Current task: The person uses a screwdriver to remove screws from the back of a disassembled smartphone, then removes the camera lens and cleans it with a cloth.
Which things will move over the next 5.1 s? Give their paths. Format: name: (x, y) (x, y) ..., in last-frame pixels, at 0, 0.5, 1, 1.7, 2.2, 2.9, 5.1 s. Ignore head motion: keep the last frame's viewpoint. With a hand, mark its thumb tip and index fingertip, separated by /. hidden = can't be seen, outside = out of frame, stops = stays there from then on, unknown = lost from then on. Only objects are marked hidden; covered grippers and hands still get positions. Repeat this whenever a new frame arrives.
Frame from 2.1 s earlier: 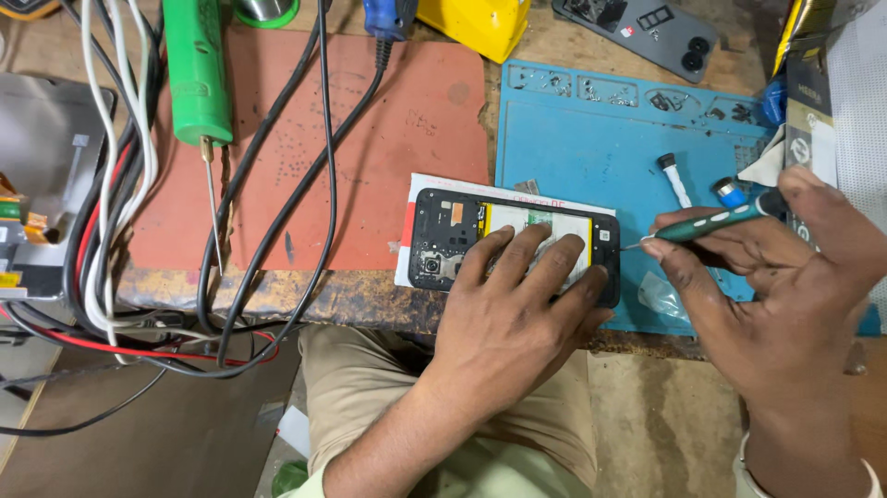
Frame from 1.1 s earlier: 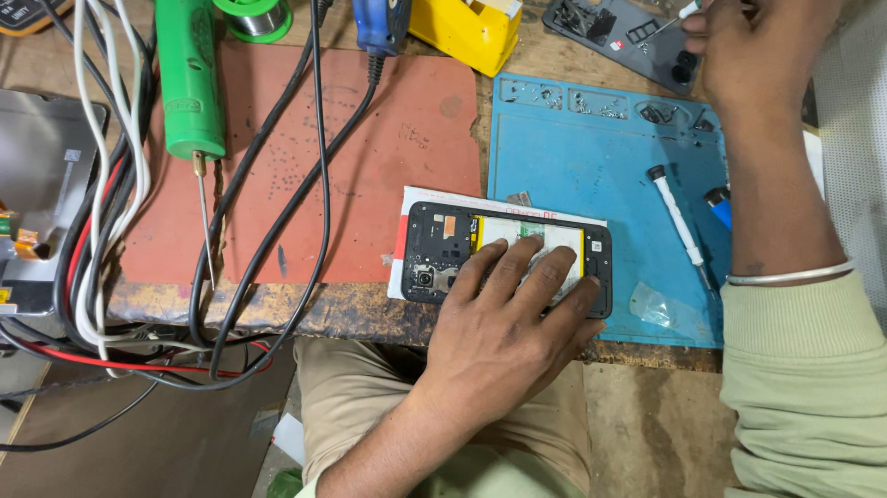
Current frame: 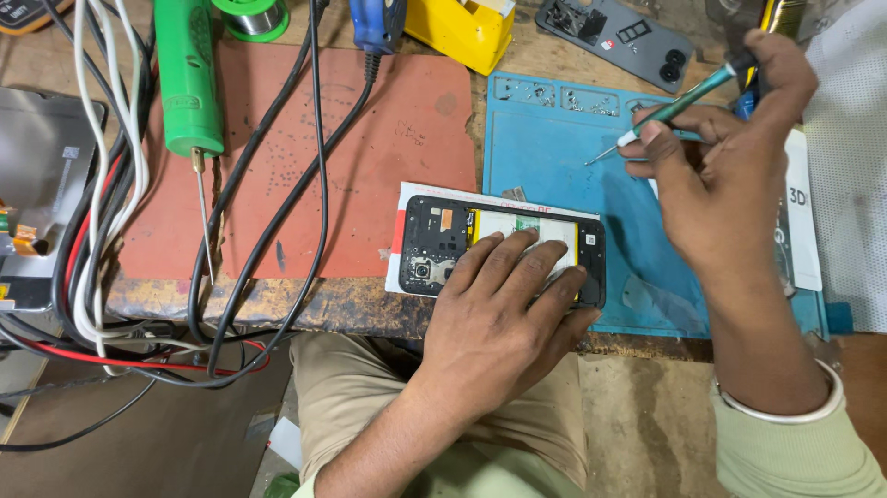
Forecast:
green precision screwdriver: (668, 112) (707, 147) (672, 212) (696, 258) (740, 303) (714, 321) (720, 314)
left hand: (588, 318)/(576, 273) (570, 289)/(565, 248) (573, 295)/(561, 270) (568, 295)/(559, 271) (591, 326)/(571, 272) (588, 325)/(569, 272) (587, 326)/(564, 276)
right hand: (657, 131)/(745, 68) (692, 168)/(803, 92) (665, 226)/(758, 141) (654, 289)/(813, 227) (700, 301)/(711, 294) (671, 333)/(794, 313) (676, 328)/(812, 311)

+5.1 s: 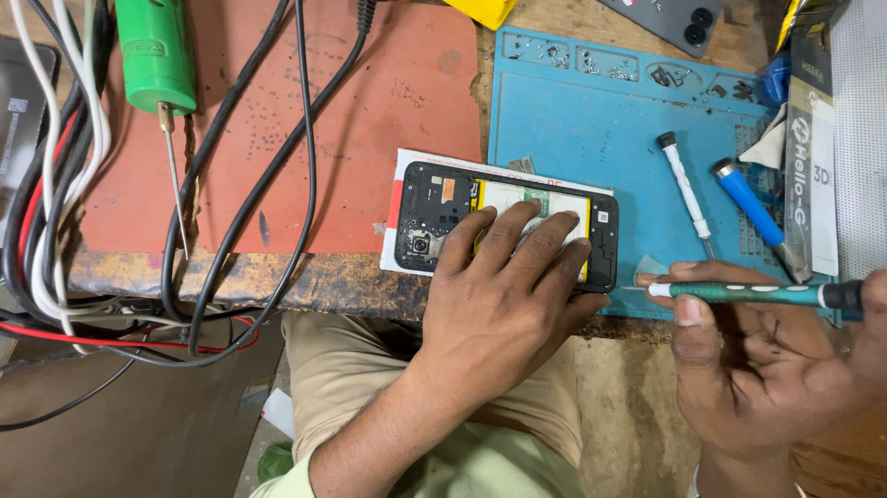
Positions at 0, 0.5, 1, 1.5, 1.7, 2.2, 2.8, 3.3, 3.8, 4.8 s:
green precision screwdriver: (741, 293) (740, 295) (751, 284) (748, 305) (747, 303) (742, 299) (744, 301) (733, 301) (702, 284) (711, 266)
left hand: (597, 304)/(575, 250) (596, 304)/(575, 248) (588, 314)/(597, 282) (593, 315)/(587, 293) (593, 319)/(587, 293) (593, 321)/(592, 277) (586, 311)/(581, 277) (585, 314)/(581, 277) (583, 296)/(573, 269) (569, 299)/(586, 261)
right hand: (690, 306)/(848, 292) (689, 307)/(855, 284) (688, 282)/(699, 288) (697, 310)/(806, 302) (692, 314)/(814, 304) (666, 295)/(782, 292) (674, 310)/(841, 306) (653, 302)/(714, 284) (662, 300)/(807, 265) (656, 281)/(800, 237)

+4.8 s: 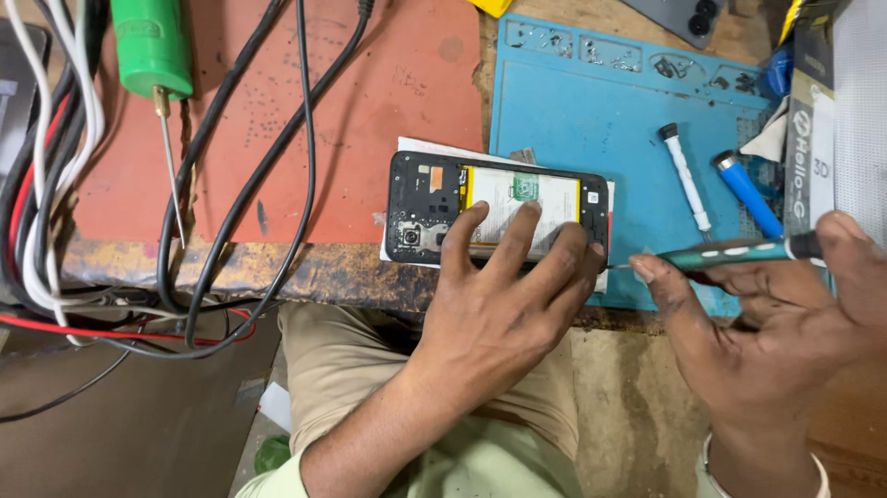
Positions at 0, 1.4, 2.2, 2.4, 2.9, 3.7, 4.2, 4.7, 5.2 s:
green precision screwdriver: (721, 255) (829, 250) (734, 167) (722, 168) (745, 228) (706, 258) (704, 257) (702, 257) (696, 258)
opened black smartphone with exposed battery: (498, 212) (490, 222) (478, 223) (478, 225) (481, 219) stops
left hand: (575, 288)/(592, 250) (561, 300)/(581, 256) (550, 303)/(567, 272) (552, 304)/(567, 271) (539, 315)/(555, 260) (535, 308)/(551, 262) (535, 309)/(551, 261) (535, 308)/(551, 259) (552, 308)/(581, 260)
right hand: (663, 271)/(813, 224) (796, 237)/(792, 241) (687, 183)/(827, 155) (670, 180)/(803, 154) (696, 246)/(869, 228) (658, 264)/(808, 259) (658, 263)/(808, 259) (654, 267)/(807, 259) (639, 261)/(781, 256)

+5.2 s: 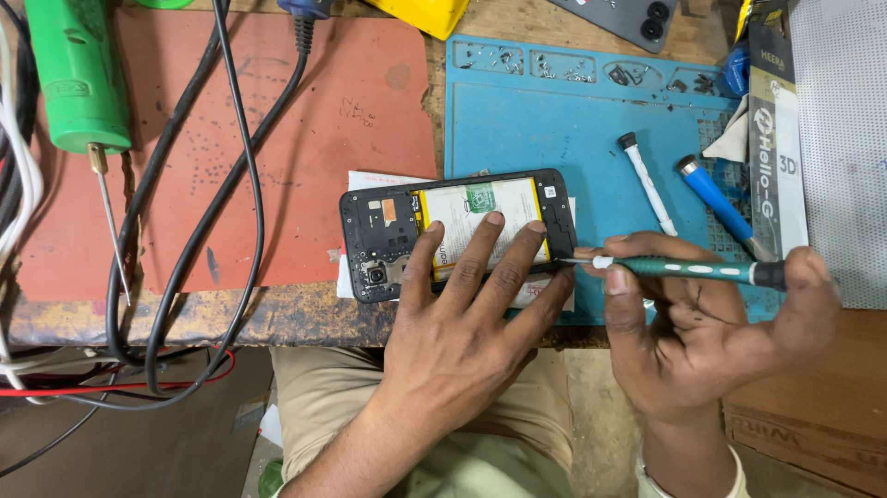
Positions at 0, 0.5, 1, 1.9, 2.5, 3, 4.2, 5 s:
green precision screwdriver: (676, 268) (643, 243) (648, 240) (642, 238) (644, 235) (654, 245) outside (662, 109)
left hand: (537, 324)/(563, 273) (526, 336)/(567, 264) (528, 319)/(554, 281) (526, 309)/(514, 301) (525, 309)/(513, 300) (525, 311)/(516, 299) (528, 315)/(551, 260) (567, 352)/(546, 257)
right hand: (621, 271)/(760, 265) (600, 269)/(725, 192) (607, 272)/(729, 186) (600, 262)/(727, 191) (598, 264)/(725, 182) (596, 276)/(733, 207) outside (632, 132)/(772, 32)

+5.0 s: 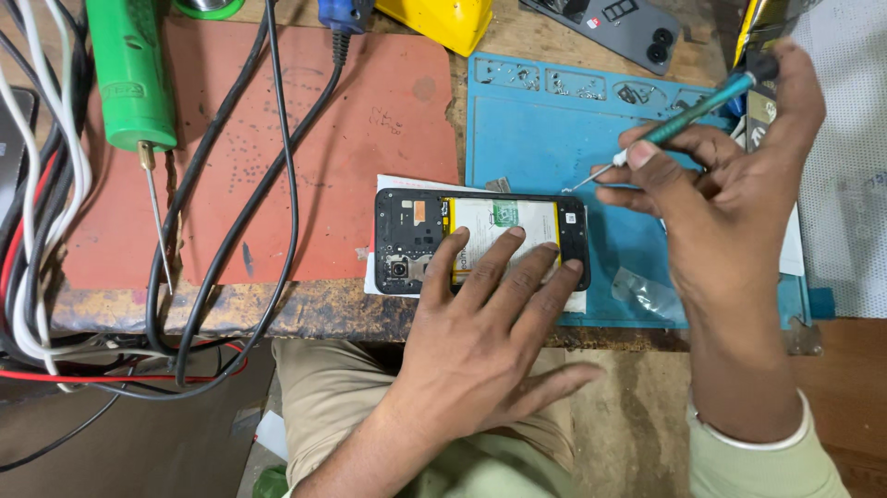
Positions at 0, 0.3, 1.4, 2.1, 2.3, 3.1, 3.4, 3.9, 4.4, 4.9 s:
green precision screwdriver: (672, 127) (647, 166) (727, 157) (677, 183) (664, 177) (672, 174) (661, 165) (664, 174) (670, 170) (700, 220)
left hand: (581, 357)/(562, 264) (543, 254)/(528, 204) (540, 259)/(538, 238) (537, 269)/(542, 244) (538, 268)/(540, 243) (554, 253)/(525, 254) (528, 264)/(537, 240) (524, 270)/(535, 245) (544, 258)/(537, 241) (552, 275)/(538, 257)
right hand: (645, 148)/(777, 60) (623, 182)/(743, 110) (675, 190)/(844, 144) (626, 209)/(765, 159) (622, 210)/(738, 155) (624, 200)/(742, 137) (627, 198)/(749, 129) (624, 201)/(740, 151) (628, 204)/(743, 143) (651, 241)/(820, 180)

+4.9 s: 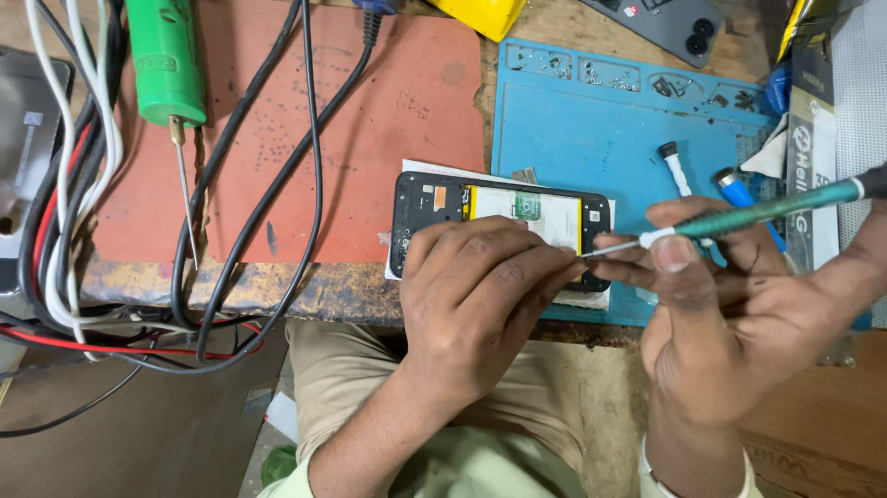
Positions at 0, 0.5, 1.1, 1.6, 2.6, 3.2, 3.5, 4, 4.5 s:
green precision screwdriver: (735, 219) (738, 235) (702, 168) (581, 115) (552, 123) (554, 126) (546, 108) (556, 128) (682, 168)
opened black smartphone with exposed battery: (500, 231) (503, 231) (505, 230) (501, 230) (508, 232) (516, 232) (518, 233) (520, 233) (529, 232)
left hand: (574, 268)/(562, 249) (575, 276)/(561, 258) (544, 295)/(413, 172) (498, 295)/(366, 158) (506, 300)/(374, 158) (508, 296)/(459, 212) stops
right hand: (681, 238)/(870, 180) (670, 246)/(856, 202) (622, 203)/(816, 159) (533, 171)/(673, 80) (519, 170)/(607, 81) (518, 165)/(614, 60) (526, 168)/(618, 59) (533, 168)/(628, 80) (622, 201)/(734, 72)

